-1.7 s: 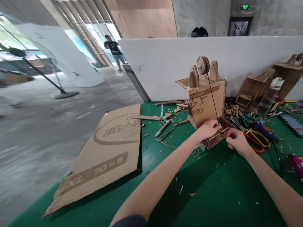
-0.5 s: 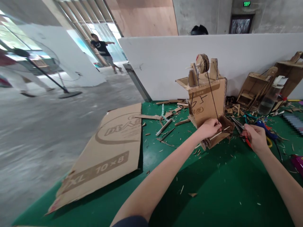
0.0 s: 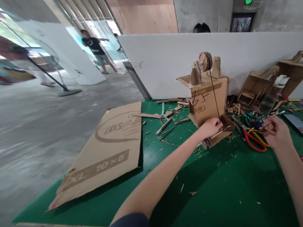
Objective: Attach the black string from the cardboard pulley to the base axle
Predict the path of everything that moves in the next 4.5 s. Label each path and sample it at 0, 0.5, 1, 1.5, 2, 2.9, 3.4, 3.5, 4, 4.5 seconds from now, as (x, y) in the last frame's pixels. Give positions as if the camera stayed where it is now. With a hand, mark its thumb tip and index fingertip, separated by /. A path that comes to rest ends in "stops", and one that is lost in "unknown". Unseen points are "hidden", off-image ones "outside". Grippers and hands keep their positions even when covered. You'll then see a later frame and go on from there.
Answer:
left hand: (221, 125)/(222, 129) (222, 125)/(222, 130) (221, 125)/(221, 129) (220, 124)/(220, 128) (220, 128)/(222, 127) (221, 135)/(222, 133) (221, 134)/(224, 134) (221, 134)/(223, 134) (218, 137)/(220, 137) (219, 135)/(220, 136)
right hand: (270, 116)/(271, 122) (261, 131)/(269, 129) (226, 133)/(225, 134) (227, 138)/(224, 139) (223, 136)/(222, 139) (224, 137)/(222, 135) (224, 138)/(224, 139) (224, 138)/(225, 138) (222, 141)/(217, 139) (221, 143)/(216, 137)

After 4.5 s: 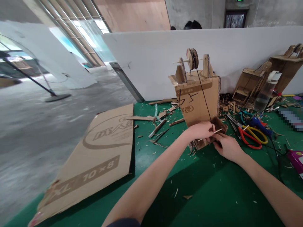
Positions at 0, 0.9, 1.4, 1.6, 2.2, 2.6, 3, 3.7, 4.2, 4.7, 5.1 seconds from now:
left hand: (213, 135)/(215, 136) (215, 137)/(216, 136) (213, 137)/(216, 136) (213, 137)/(216, 136) (212, 137)/(213, 137) (214, 137)/(213, 135) (211, 137)/(213, 134) (210, 136)/(214, 137) (209, 137)/(212, 138) stops
right hand: (216, 143)/(211, 137) (218, 140)/(216, 142) (218, 139)/(218, 140) (219, 137)/(218, 138) (217, 137)/(215, 133) (216, 136)/(213, 134) (216, 135)/(214, 134) (215, 138)/(215, 137) (215, 140)/(214, 140) (213, 137)/(212, 136) (213, 136)/(211, 137)

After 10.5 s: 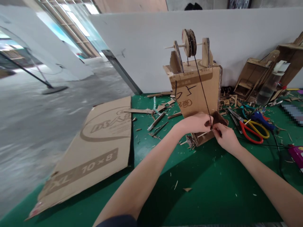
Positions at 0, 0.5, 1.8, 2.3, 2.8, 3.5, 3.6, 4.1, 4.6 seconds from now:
left hand: (209, 129)/(208, 129) (209, 126)/(212, 124) (209, 126)/(213, 128) (211, 128)/(208, 133) (216, 128)/(211, 128) (216, 128)/(202, 128) (217, 128)/(204, 129) (218, 122)/(203, 123) (218, 117)/(203, 121)

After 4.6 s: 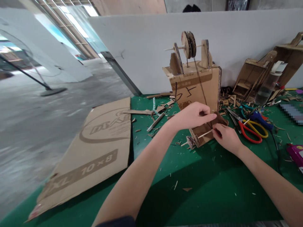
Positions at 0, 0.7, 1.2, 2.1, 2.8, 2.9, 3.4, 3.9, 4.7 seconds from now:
black string: (207, 112) (206, 109) (208, 115) (205, 122) (208, 115) (208, 115) (209, 115) (211, 114) (213, 114)
left hand: (217, 117)/(202, 121) (220, 120)/(203, 123) (212, 104)/(197, 112) (174, 80)/(163, 91) (207, 128)/(201, 130) (207, 130)/(204, 133) (207, 129)/(206, 132) (202, 128)/(202, 133) (200, 131)/(200, 135)

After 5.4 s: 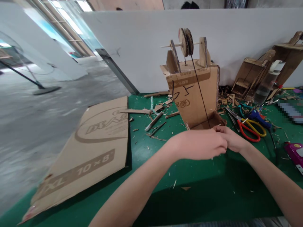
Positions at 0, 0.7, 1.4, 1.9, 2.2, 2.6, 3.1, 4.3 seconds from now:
black string: (207, 117) (211, 128) (209, 125) (210, 125) (210, 125) (211, 125) (210, 124) (211, 117)
left hand: (222, 150)/(217, 159) (226, 195)/(236, 203) (206, 126)/(206, 129) (208, 132)/(213, 132) (208, 132)/(212, 134) (210, 128)/(210, 131) (208, 127)/(209, 128) (213, 124)/(216, 113)
right hand: (211, 136)/(213, 135) (217, 125)/(217, 136) (213, 133)/(212, 139) (213, 131)/(214, 137) (210, 132)/(213, 138) (211, 134)/(212, 138) (213, 131)/(213, 127) (214, 129)/(214, 131)

